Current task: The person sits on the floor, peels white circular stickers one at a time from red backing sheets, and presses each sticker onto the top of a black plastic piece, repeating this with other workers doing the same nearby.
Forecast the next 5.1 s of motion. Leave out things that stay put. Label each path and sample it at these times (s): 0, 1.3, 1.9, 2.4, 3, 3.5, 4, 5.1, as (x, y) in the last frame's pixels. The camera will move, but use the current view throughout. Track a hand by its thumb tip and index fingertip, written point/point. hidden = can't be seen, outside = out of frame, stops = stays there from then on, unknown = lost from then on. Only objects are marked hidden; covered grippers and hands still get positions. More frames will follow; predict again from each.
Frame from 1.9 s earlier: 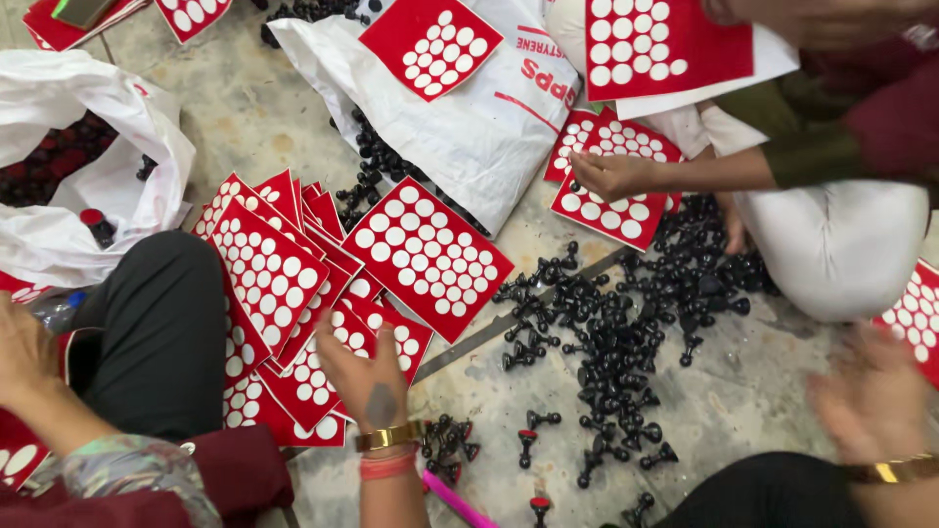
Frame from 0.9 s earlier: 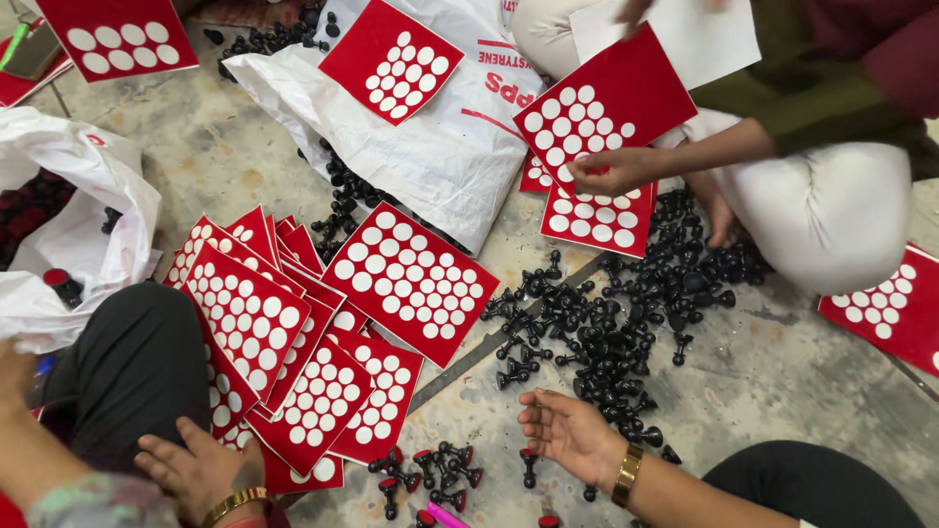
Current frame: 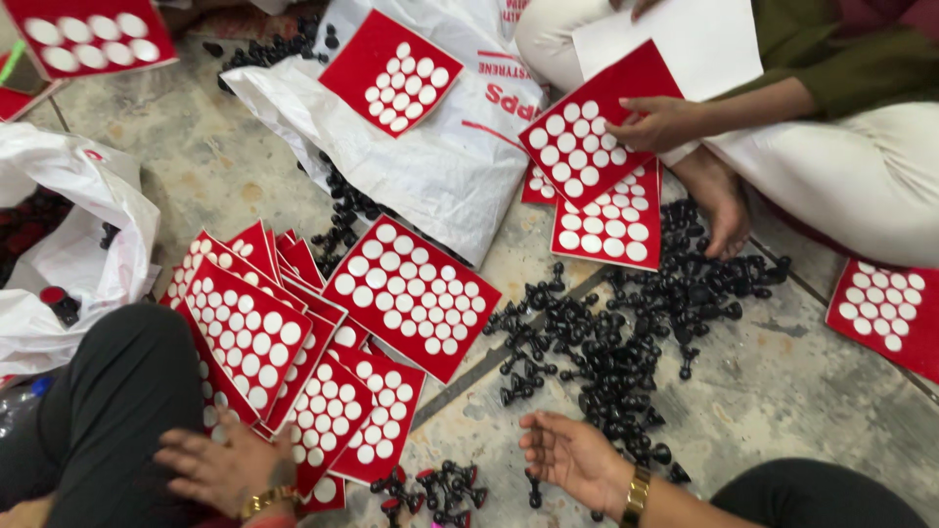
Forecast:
left hand: (294, 416)/(210, 396) (108, 395)/(150, 337) outside/(16, 345) (242, 392)/(303, 348) (185, 77)/(247, 67) (255, 286)/(251, 284) (522, 462)/(508, 447) (526, 440)/(520, 436)
right hand: (541, 416)/(528, 427) (558, 388)/(543, 398) (563, 387)/(547, 397) (552, 395)/(538, 402) (527, 495)/(511, 469) (538, 472)/(525, 458) (540, 456)/(534, 426) (550, 437)/(531, 416)

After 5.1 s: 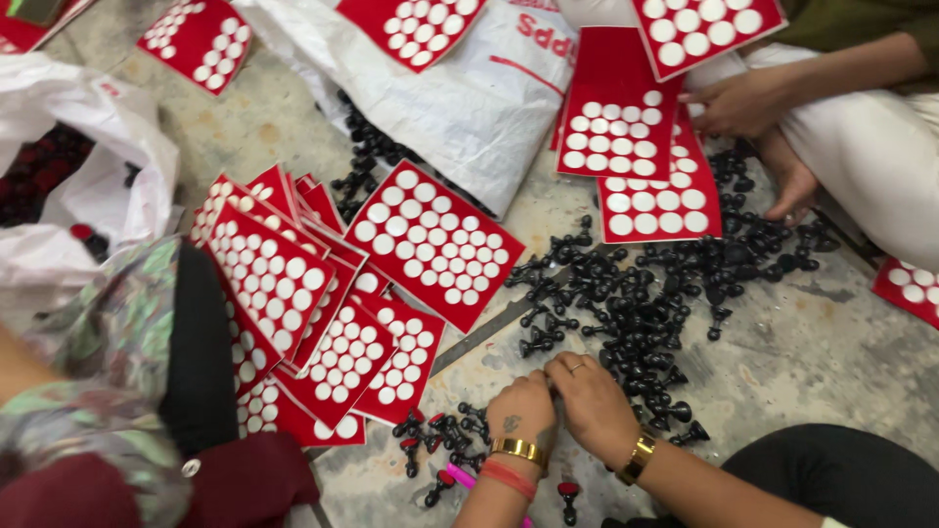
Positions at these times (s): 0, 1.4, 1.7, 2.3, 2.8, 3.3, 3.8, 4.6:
red sticker sheet with four rows of white circles: hidden (520, 287) (580, 342) (585, 341) (591, 336) (579, 346) (577, 374) (565, 403)
left hand: (541, 390)/(536, 387) (469, 363)/(444, 336) (507, 380)/(464, 336) (535, 347)/(529, 330) (523, 341)/(523, 328) (546, 356)/(535, 337) (572, 369)/(568, 355) (579, 374)/(560, 358)
right hand: (567, 389)/(548, 368) (597, 312)/(595, 288) (611, 343)/(589, 323) (643, 313)/(624, 296) (656, 295)/(637, 289) (627, 331)/(638, 286) (591, 374)/(584, 339) (598, 373)/(585, 363)

